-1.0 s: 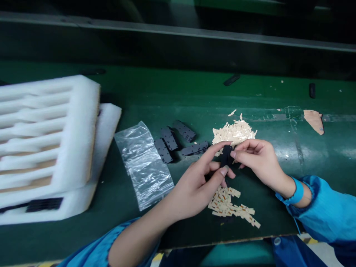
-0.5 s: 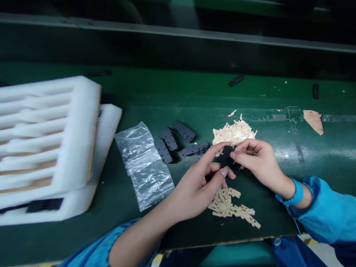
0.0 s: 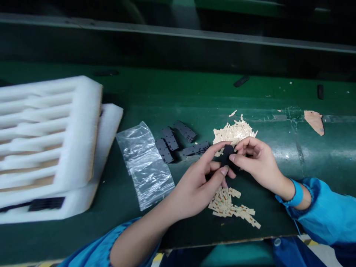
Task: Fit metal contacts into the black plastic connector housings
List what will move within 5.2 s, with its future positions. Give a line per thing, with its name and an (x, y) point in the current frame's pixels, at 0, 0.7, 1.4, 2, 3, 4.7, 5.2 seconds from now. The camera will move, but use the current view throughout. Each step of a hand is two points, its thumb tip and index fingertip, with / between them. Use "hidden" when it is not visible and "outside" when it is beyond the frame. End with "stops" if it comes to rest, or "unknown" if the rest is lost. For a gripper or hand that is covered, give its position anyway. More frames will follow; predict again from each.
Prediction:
black plastic connector housing: (227, 156) (226, 157) (227, 157) (226, 157) (226, 165) (232, 169) (237, 85)
left hand: (226, 169)/(229, 145) (226, 169)/(227, 145) (226, 169)/(229, 146) (227, 169)/(228, 146) (223, 176)/(232, 146) (226, 166)/(230, 166) unknown
right hand: (231, 158)/(237, 153) (229, 158)/(235, 161) (229, 160)/(235, 163) (228, 161)/(236, 159) (227, 169)/(235, 166) (238, 170)/(239, 168) (253, 128)/(253, 122)

